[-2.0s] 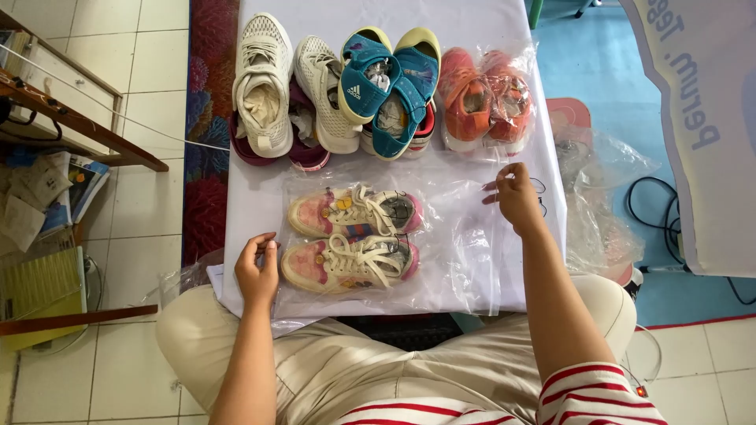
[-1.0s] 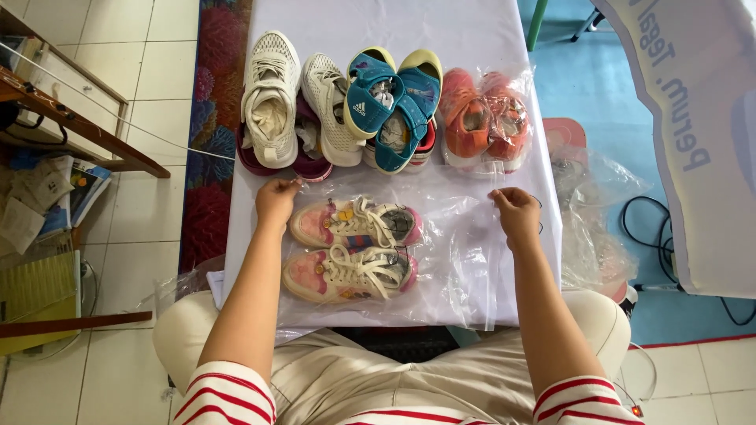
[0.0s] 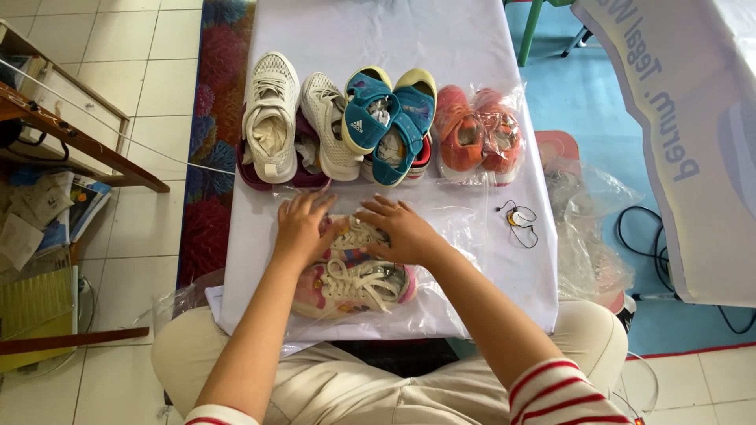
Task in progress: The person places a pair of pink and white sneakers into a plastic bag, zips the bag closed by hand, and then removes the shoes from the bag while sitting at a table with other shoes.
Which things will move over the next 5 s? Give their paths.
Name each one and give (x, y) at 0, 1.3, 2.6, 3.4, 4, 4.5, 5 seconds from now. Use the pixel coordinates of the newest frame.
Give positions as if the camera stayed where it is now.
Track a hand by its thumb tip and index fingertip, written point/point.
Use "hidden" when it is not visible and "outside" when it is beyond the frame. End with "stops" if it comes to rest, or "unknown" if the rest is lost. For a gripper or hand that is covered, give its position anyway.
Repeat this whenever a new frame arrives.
left hand: (336, 225)/(336, 198) (361, 329)/(348, 257) (353, 227)/(347, 202) (356, 227)/(346, 210) (358, 229)/(346, 210) (360, 228)/(346, 211) (349, 227)/(343, 213)
right hand: (361, 251)/(355, 217) (377, 313)/(391, 249) (365, 239)/(364, 210) (468, 197)/(444, 187) (406, 258)/(413, 218) (490, 227)/(484, 210) (485, 255)/(491, 223)

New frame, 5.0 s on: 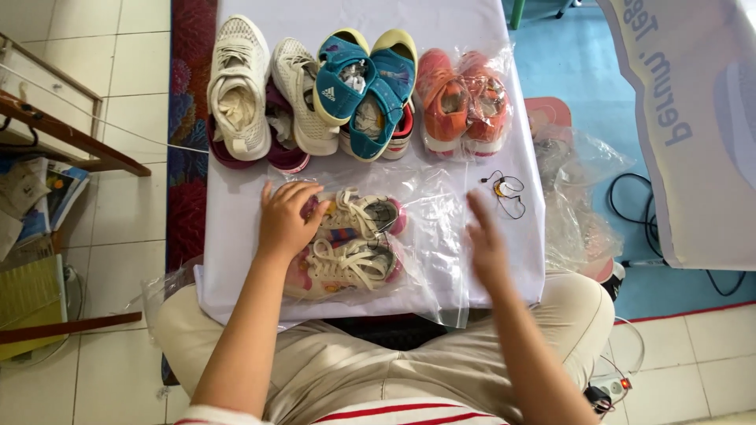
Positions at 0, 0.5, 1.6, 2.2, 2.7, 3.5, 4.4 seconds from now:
left hand: (329, 203)/(322, 189) (347, 283)/(323, 227) (473, 256)/(458, 243) (465, 252)/(467, 252) (477, 262)/(464, 255) (467, 260)/(461, 259) (462, 253)/(461, 254)
right hand: (470, 226)/(476, 194) (421, 283)/(429, 231) (468, 227)/(467, 230) (468, 220)/(469, 223) (466, 224)/(466, 227) (461, 236)/(464, 240) (465, 241)/(465, 244)

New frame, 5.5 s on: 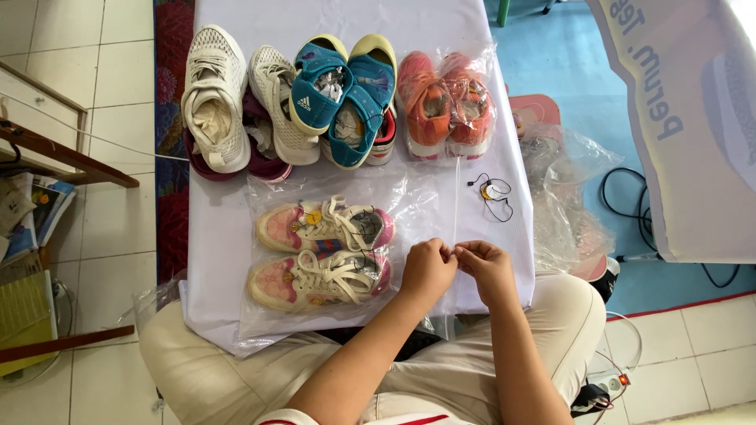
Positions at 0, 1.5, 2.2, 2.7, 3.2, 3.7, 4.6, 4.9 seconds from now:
left hand: (452, 257)/(447, 261) (445, 253)/(443, 261) (449, 254)/(447, 258) (458, 264)/(462, 246) (461, 245)/(455, 247) (460, 245)/(456, 248) (462, 250)/(459, 249) (471, 286)/(462, 280)
right hand: (454, 249)/(456, 248) (449, 251)/(449, 252) (457, 242)/(453, 248) (463, 256)/(469, 243) (465, 258)/(481, 238) (455, 260)/(464, 257) (461, 277)/(466, 271) (459, 275)/(462, 269)

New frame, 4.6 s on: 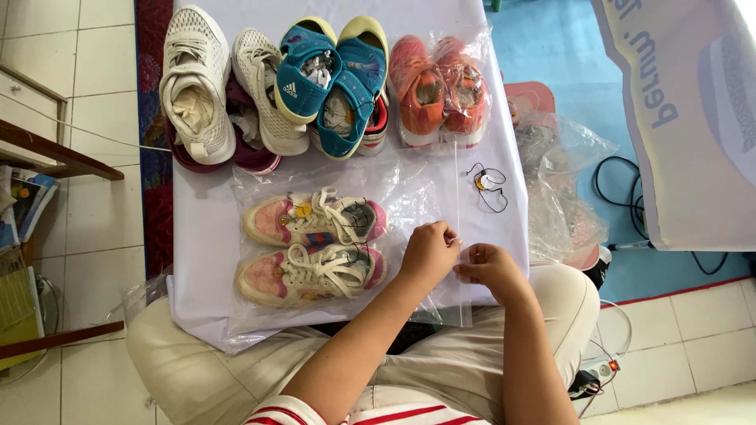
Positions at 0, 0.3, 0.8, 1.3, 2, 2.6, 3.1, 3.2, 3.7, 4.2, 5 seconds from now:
left hand: (456, 242)/(453, 241) (465, 279)/(456, 272) (454, 294)/(443, 265) (449, 287)/(443, 283) (451, 282)/(444, 280) (452, 284)/(447, 283) (452, 283)/(445, 283) (453, 282)/(445, 283) (465, 283)/(448, 281) (452, 275)/(446, 280) (452, 278)/(447, 283)
right hand: (455, 269)/(460, 263) (453, 267)/(457, 261) (445, 261)/(451, 259) (450, 253)/(452, 257) (454, 245)/(453, 249) (456, 232)/(457, 235) (456, 226)/(456, 228) (456, 226)/(456, 230) (453, 240)/(456, 246) (452, 241)/(456, 245) (454, 229)/(455, 231)

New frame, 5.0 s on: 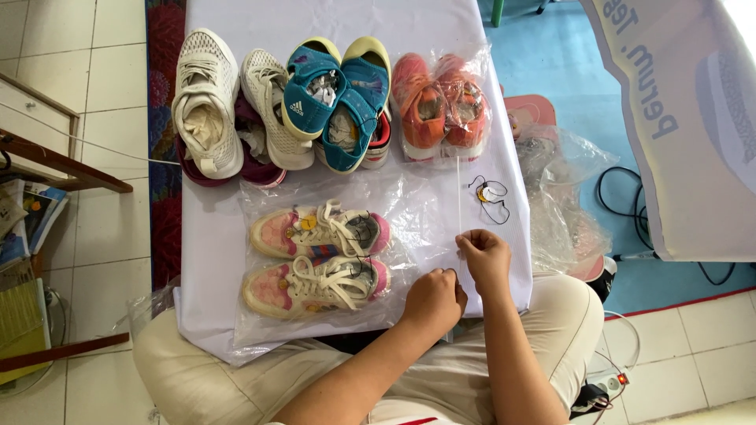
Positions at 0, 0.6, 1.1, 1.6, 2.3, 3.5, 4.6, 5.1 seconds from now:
left hand: (455, 289)/(450, 294) (454, 289)/(450, 295) (455, 289)/(450, 294) (454, 290)/(449, 294) (468, 262)/(454, 252) (449, 234)/(447, 239) (456, 236)/(452, 240) (453, 244)/(456, 235)
right hand: (457, 240)/(458, 242) (458, 233)/(459, 235) (458, 226)/(459, 228) (459, 227)/(458, 231) (463, 238)/(463, 239) (455, 237)/(454, 236) (453, 261)/(460, 261) (461, 252)/(458, 256)

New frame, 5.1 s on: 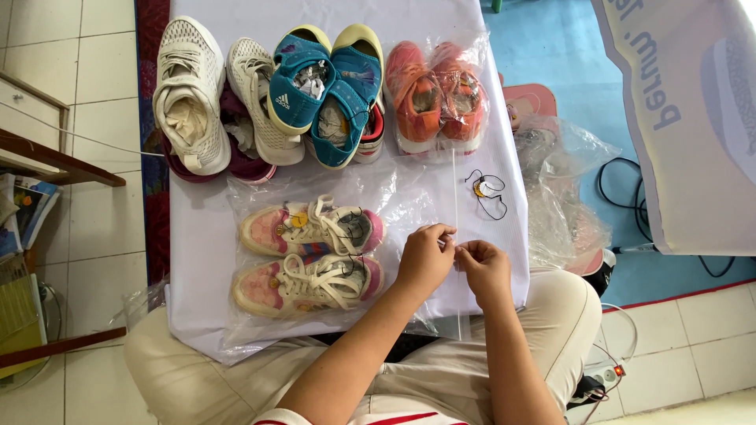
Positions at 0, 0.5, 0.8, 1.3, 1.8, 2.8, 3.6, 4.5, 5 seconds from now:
left hand: (448, 241)/(451, 232) (447, 244)/(451, 232) (447, 245)/(451, 233) (448, 244)/(451, 231) (446, 244)/(450, 229) (454, 285)/(446, 256) (446, 290)/(438, 284) (452, 291)/(441, 289) (456, 299)/(442, 288)
right hand: (457, 250)/(454, 253) (452, 245)/(450, 248) (450, 239)/(451, 240) (451, 240)/(452, 240) (453, 248)/(459, 244) (450, 265)/(453, 272) (449, 243)/(453, 245) (452, 233)/(452, 238) (453, 232)/(451, 236)

